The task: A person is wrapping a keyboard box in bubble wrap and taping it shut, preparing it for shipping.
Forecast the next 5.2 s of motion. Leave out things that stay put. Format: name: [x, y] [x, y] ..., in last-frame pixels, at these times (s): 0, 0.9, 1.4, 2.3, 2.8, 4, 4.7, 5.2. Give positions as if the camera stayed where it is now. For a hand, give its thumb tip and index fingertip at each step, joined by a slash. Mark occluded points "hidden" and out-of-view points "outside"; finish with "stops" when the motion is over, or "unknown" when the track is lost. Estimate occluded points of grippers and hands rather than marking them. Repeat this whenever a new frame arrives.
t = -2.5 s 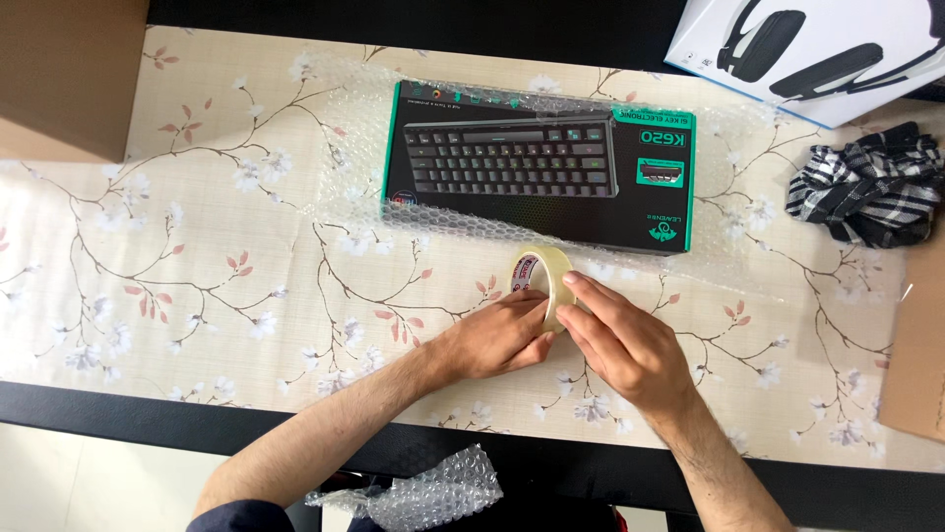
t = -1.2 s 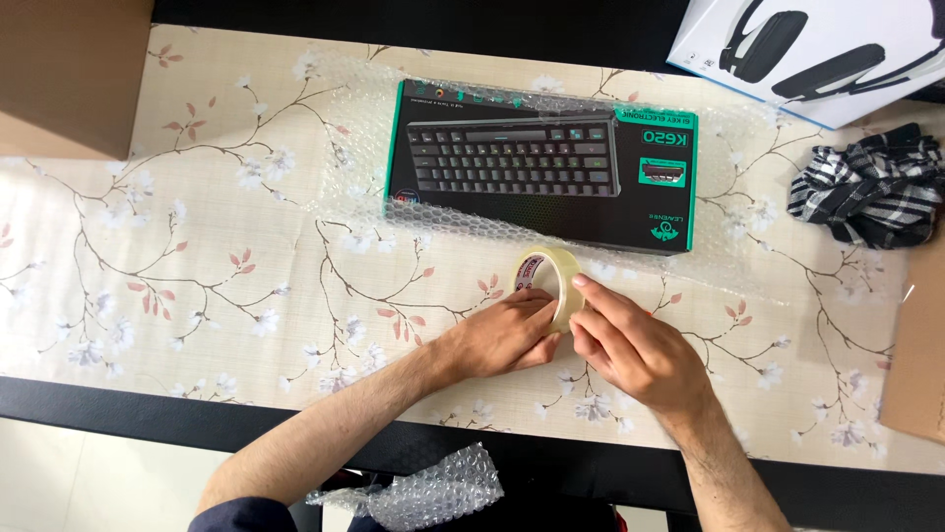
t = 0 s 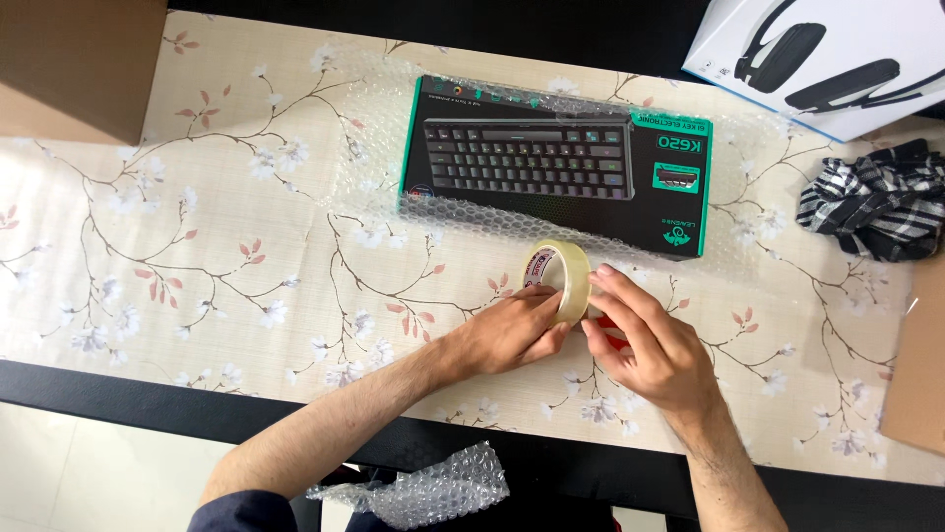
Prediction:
clear tape roll: [557, 279] [554, 276] [553, 275] [539, 293] [535, 278] [550, 308] [551, 288] [552, 289]
bubble wrap sheet: [509, 223] [509, 223] [509, 223] [509, 223] [509, 223] [547, 235] [547, 216] [538, 211]
left hand: [569, 331]/[564, 322] [575, 330]/[566, 318] [570, 329]/[563, 316] [566, 329]/[561, 325] [553, 308]/[541, 336] [541, 234]/[536, 228] [542, 212]/[548, 205] [542, 261]/[551, 240]
right hand: [587, 317]/[590, 303] [582, 309]/[576, 305] [568, 319]/[566, 311] [561, 307]/[558, 293] [568, 310]/[563, 307] [576, 274]/[574, 273] [578, 226]/[581, 222] [572, 222]/[575, 218]

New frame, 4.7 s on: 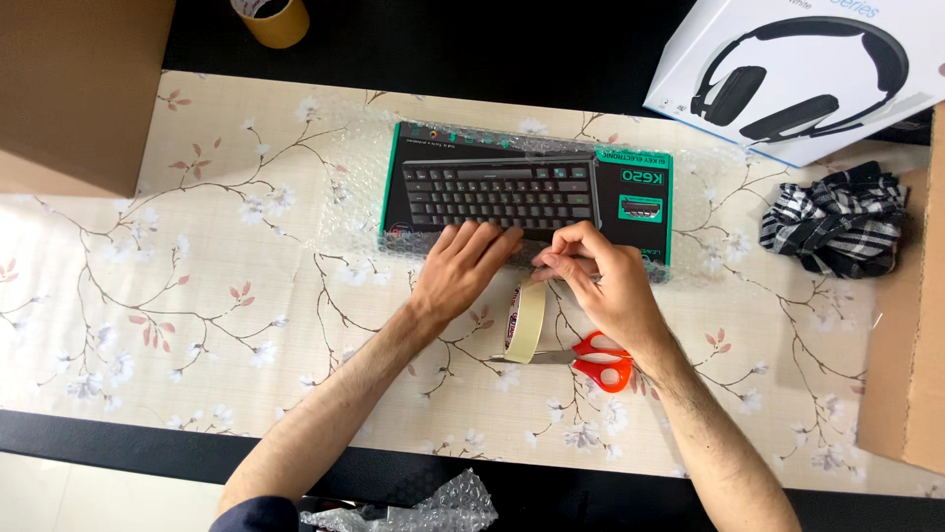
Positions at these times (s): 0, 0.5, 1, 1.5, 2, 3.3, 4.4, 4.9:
clear tape roll: [524, 319] [526, 320] [520, 318] [523, 311] [522, 304] [516, 304] stops
bubble wrap sheet: [517, 251] [508, 247] [498, 242] [499, 236] [495, 235] [487, 235] [494, 236] [496, 236]
left hand: [514, 246]/[520, 240] [517, 292]/[524, 273] [510, 285]/[510, 277] [511, 285]/[505, 277] [511, 280]/[501, 275] [506, 287]/[498, 275] [509, 323]/[506, 315] [522, 338]/[501, 338]
right hand: [547, 260]/[549, 256] [540, 257]/[543, 253] [530, 235]/[529, 230] [519, 226]/[521, 220] [517, 219]/[520, 212] [509, 250]/[505, 222] stops

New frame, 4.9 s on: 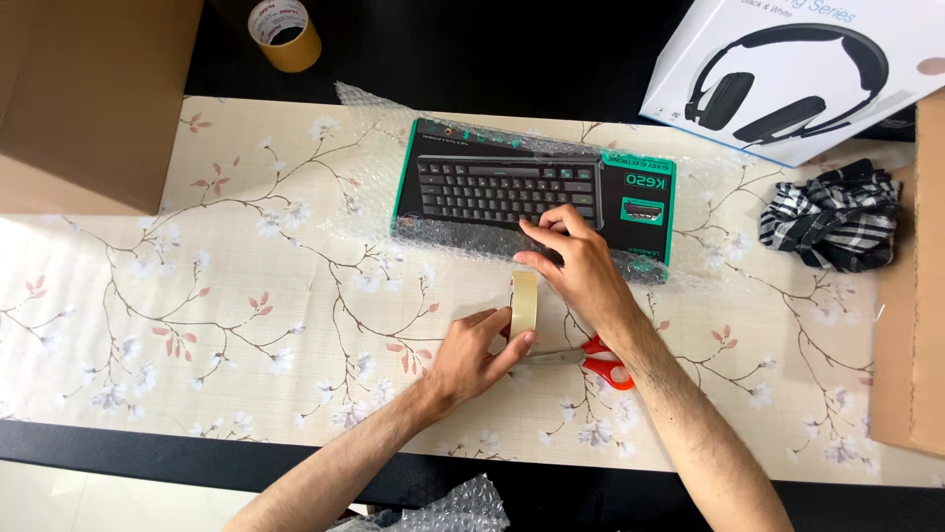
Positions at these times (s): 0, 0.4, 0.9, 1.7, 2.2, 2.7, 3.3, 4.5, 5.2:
clear tape roll: [523, 307] [521, 308] [518, 306] [519, 308] [521, 310] [518, 310] [520, 341] [472, 331] [472, 331]
red-handled scissors: [588, 358] [588, 358] [599, 354] [633, 354] [619, 330] [603, 312] [590, 302] [629, 324] [629, 324]
bubble wrap sheet: [505, 241] [520, 249] [520, 249] [520, 249] [520, 249] [520, 249] [520, 249] [526, 251] [528, 250]
left hand: [533, 339]/[512, 340] [528, 337]/[510, 340] [520, 335]/[514, 340] [521, 338]/[517, 343] [527, 341]/[518, 339] [522, 341]/[511, 343] [527, 373]/[502, 372] [498, 264]/[523, 241] [522, 268]/[524, 239]
right hand: [517, 256]/[519, 225] [580, 273]/[565, 260] [630, 371]/[627, 334] [646, 393]/[641, 359] [628, 364]/[627, 356] [615, 338]/[619, 336] [613, 318]/[612, 318] [533, 276]/[529, 272] [530, 264]/[532, 256]

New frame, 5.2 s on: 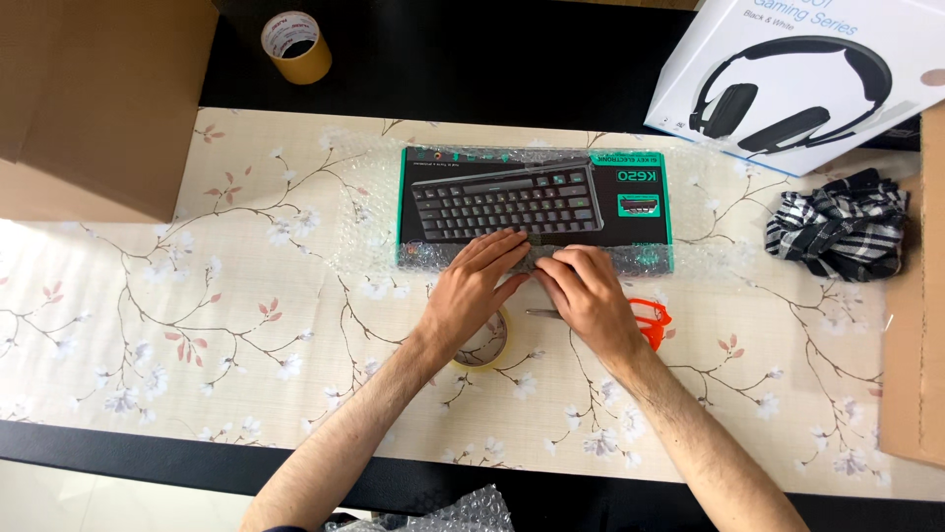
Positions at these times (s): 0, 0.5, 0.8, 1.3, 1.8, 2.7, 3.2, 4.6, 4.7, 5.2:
black and green keyboard box: [534, 207] [534, 207] [534, 207] [533, 202] [534, 197] [538, 183] stops
bubble wrap sheet: [534, 257] [535, 257] [534, 258] [534, 259] [495, 232] [495, 210] [499, 193] [487, 201] stops
left hand: [528, 275]/[530, 246] [527, 276]/[530, 247] [524, 276]/[530, 246] [502, 268]/[522, 243] [562, 291]/[590, 251] [566, 328]/[590, 297] [522, 314]/[544, 292] [509, 373]/[514, 339] [505, 353]/[509, 334] [500, 328]/[508, 307]
right hand: [536, 271]/[538, 264] [538, 274]/[538, 272] [538, 277]/[537, 269] [596, 288]/[597, 259] [616, 309]/[615, 275] [623, 294]/[626, 266] [618, 312]/[612, 292] [620, 333]/[598, 315] [618, 344]/[590, 316] [581, 337]/[572, 318]

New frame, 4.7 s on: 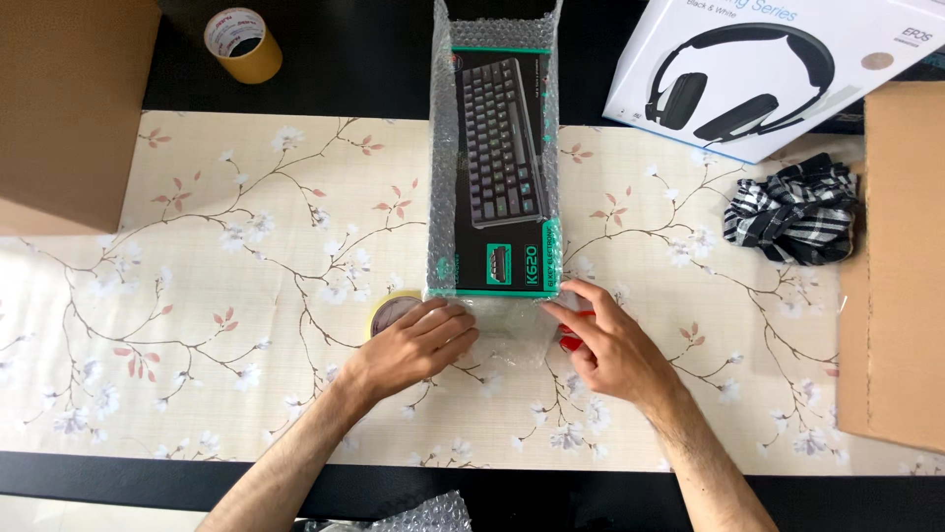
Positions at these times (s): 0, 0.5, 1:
left hand: [470, 353]/[473, 334] [461, 329]/[468, 307] [468, 313]/[456, 304]
right hand: [582, 339]/[554, 312] [547, 332]/[537, 314] [551, 322]/[541, 308]

